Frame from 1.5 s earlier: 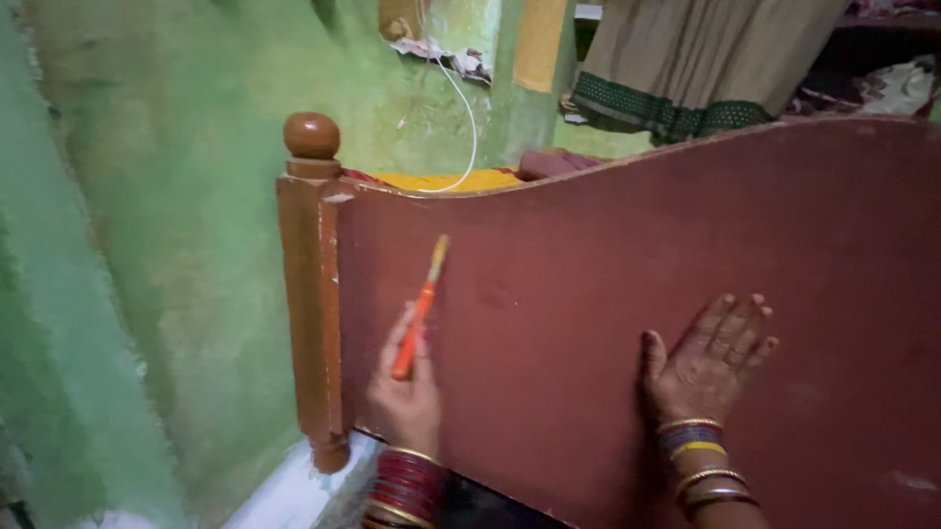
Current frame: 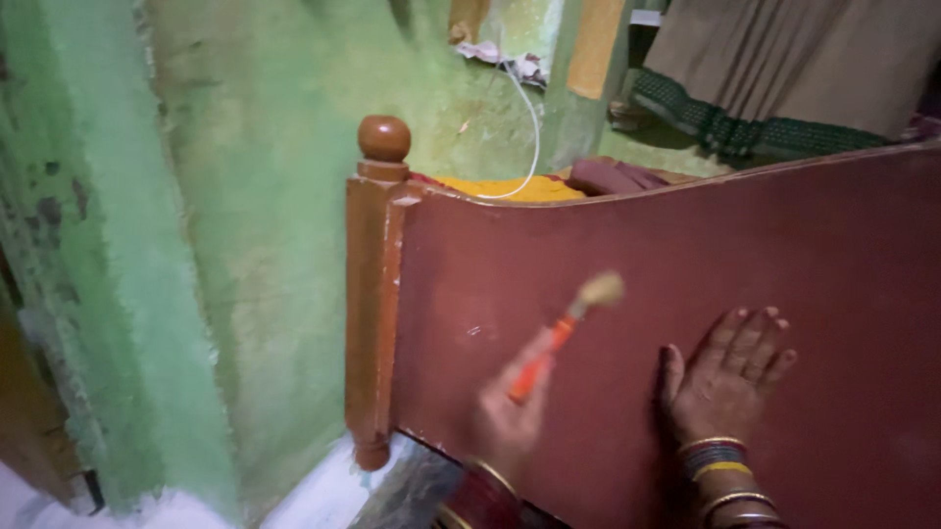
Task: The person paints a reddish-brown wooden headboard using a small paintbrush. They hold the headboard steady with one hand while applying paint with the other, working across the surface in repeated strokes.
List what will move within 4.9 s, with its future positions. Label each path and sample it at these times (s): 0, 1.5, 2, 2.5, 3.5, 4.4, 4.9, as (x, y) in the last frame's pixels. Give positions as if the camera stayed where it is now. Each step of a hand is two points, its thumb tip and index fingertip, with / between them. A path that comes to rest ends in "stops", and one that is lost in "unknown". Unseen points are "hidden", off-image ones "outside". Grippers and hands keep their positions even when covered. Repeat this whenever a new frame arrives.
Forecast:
small orange-handled paintbrush: (560, 332) (595, 352) (518, 293) (634, 349) (584, 368) (505, 347) (496, 354)
left hand: (547, 367)/(543, 336) (591, 386)/(582, 347) (511, 321)/(502, 289) (625, 396)/(624, 354) (580, 404)/(572, 370) (501, 384)/(494, 352) (485, 387)/(483, 362)
right hand: (669, 346)/(746, 308) (672, 347)/(756, 312) (759, 322)/(846, 302) (758, 318)/(858, 283) (671, 331)/(747, 288) (671, 346)/(737, 306) (664, 351)/(736, 306)

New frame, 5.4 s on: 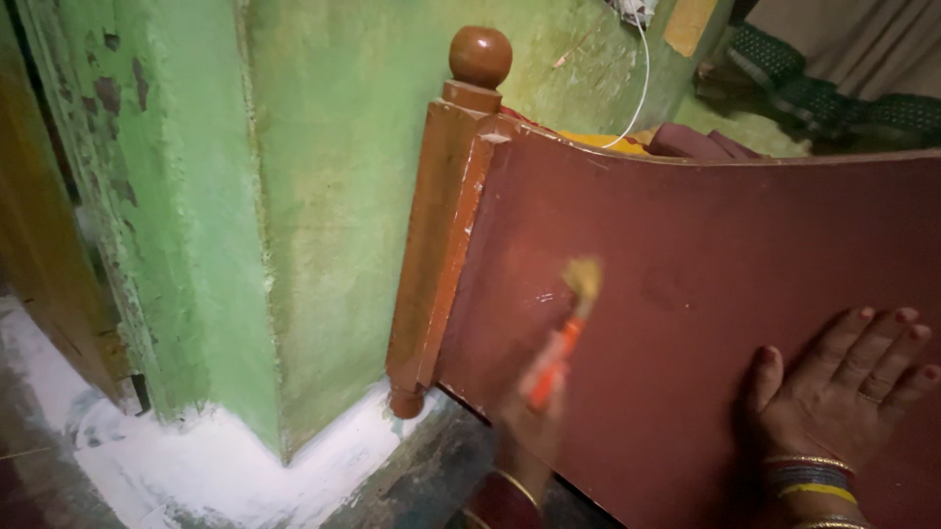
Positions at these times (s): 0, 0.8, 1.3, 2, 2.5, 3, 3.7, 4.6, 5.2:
small orange-handled paintbrush: (569, 335) (502, 333) (639, 407) (743, 455) (543, 334) (756, 433) (523, 292) (567, 274) (781, 409)
left hand: (560, 370)/(556, 339) (496, 366)/(489, 338) (611, 442)/(614, 415) (721, 481)/(723, 456) (535, 371)/(527, 341) (723, 474)/(735, 437) (522, 325)/(512, 296) (558, 310)/(553, 277) (751, 460)/(762, 417)
right hand: (773, 347)/(872, 308) (766, 349)/(860, 306) (717, 397)/(765, 342) (882, 440)/outside (876, 441)/outside (864, 439)/outside (883, 450)/outside (849, 370)/outside (852, 357)/outside

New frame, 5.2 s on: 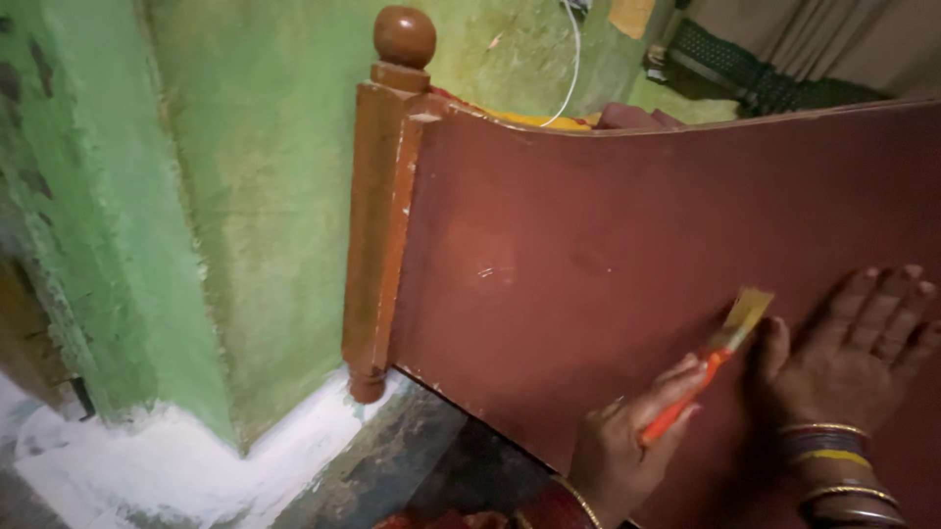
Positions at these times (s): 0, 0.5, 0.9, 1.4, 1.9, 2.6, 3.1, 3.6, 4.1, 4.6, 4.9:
small orange-handled paintbrush: (709, 367) (518, 289) (696, 384) (530, 314) (686, 410) (466, 322) (665, 428) (477, 338) (577, 371) (603, 411) (504, 350)
left hand: (684, 418)/(692, 376) (510, 331)/(499, 294) (682, 424)/(683, 384) (523, 355)/(518, 319) (676, 453)/(686, 410) (467, 359)/(456, 327) (638, 465)/(647, 432) (470, 376)/(461, 347) (563, 416)/(554, 387) (583, 440)/(583, 415) (496, 390)/(490, 357)
right hand: (775, 315)/(877, 269) (771, 314)/(863, 270) (765, 313)/(853, 268) (753, 337)/(832, 294) (741, 353)/(820, 309) (746, 356)/(829, 307) stops

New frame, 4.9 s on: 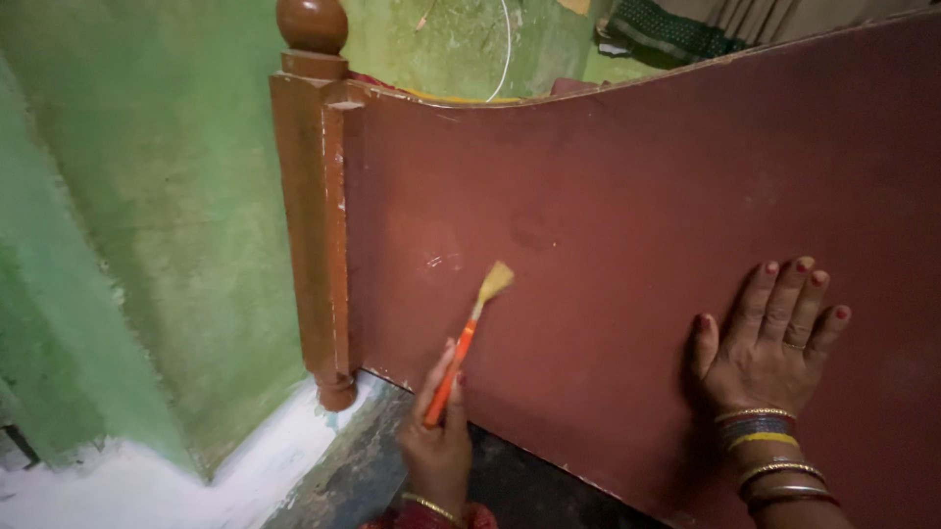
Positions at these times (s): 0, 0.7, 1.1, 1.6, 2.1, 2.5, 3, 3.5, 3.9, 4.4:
small orange-handled paintbrush: (463, 342) (648, 354) (483, 276) (695, 337) (601, 276) (678, 300) (752, 318) (661, 269) (811, 339) (571, 247)
left hand: (458, 384)/(449, 351) (629, 391)/(633, 353) (475, 321)/(465, 287) (681, 384)/(681, 343) (584, 319)/(577, 282) (673, 337)/(664, 293) (728, 355)/(727, 310) (653, 313)/(637, 264) (795, 379)/(801, 327) (569, 293)/(554, 251)
right hand: (707, 317)/(779, 259) (699, 327)/(756, 270) (777, 312)/(856, 251) (837, 295)/outside (842, 296)/(937, 248) (829, 294)/(926, 245) (836, 297)/(932, 248) (835, 296)/(935, 246) (812, 286)/(911, 242) (845, 293)/outside

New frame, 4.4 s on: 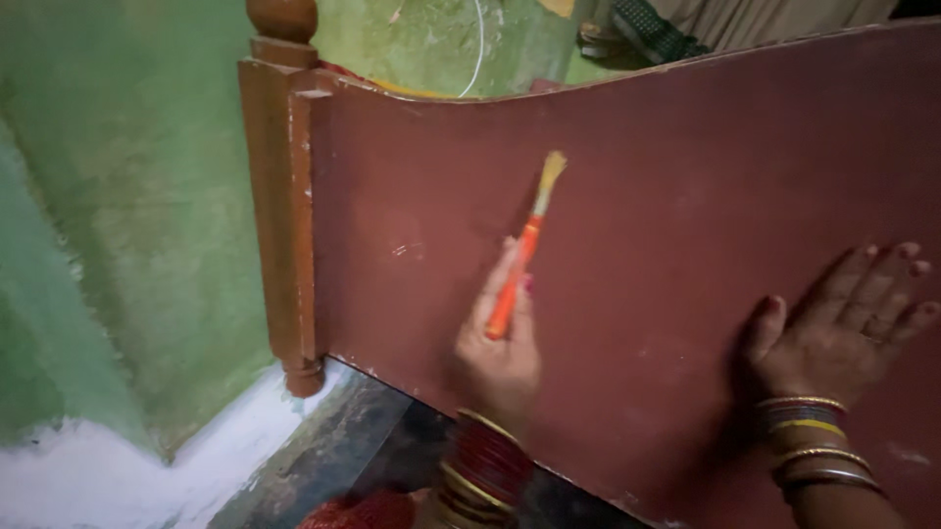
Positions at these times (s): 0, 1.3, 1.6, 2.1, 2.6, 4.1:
small orange-handled paintbrush: (526, 244) (607, 309) (698, 365) (469, 296) (716, 397) (570, 346)
left hand: (524, 288)/(511, 247) (588, 350)/(583, 311) (682, 406)/(683, 362) (467, 339)/(456, 304) (701, 446)/(701, 403) (562, 385)/(562, 357)

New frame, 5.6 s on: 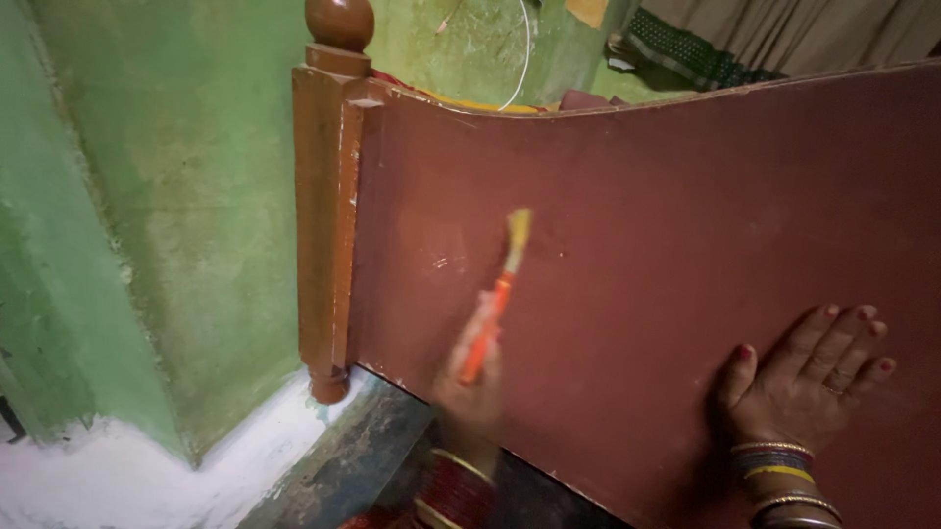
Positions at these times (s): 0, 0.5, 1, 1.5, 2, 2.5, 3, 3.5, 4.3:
small orange-handled paintbrush: (500, 295) (681, 384) (471, 284) (726, 398) (475, 262) (686, 325) (455, 249) (715, 333) (490, 262)
left hand: (488, 337)/(477, 301) (658, 423)/(663, 384) (473, 325)/(460, 289) (682, 415)/(688, 369) (468, 304)/(457, 273) (665, 374)/(665, 330) (455, 286)/(442, 259) (691, 378)/(696, 337) (488, 302)/(470, 270)
right hand: (753, 345)/(837, 304) (744, 343)/(830, 305) (744, 339)/(830, 303) (748, 334)/(827, 301) (745, 338)/(828, 301) (691, 308)/(749, 250) (742, 280)/(821, 218) (745, 280)/(814, 216) (745, 280)/(829, 219)

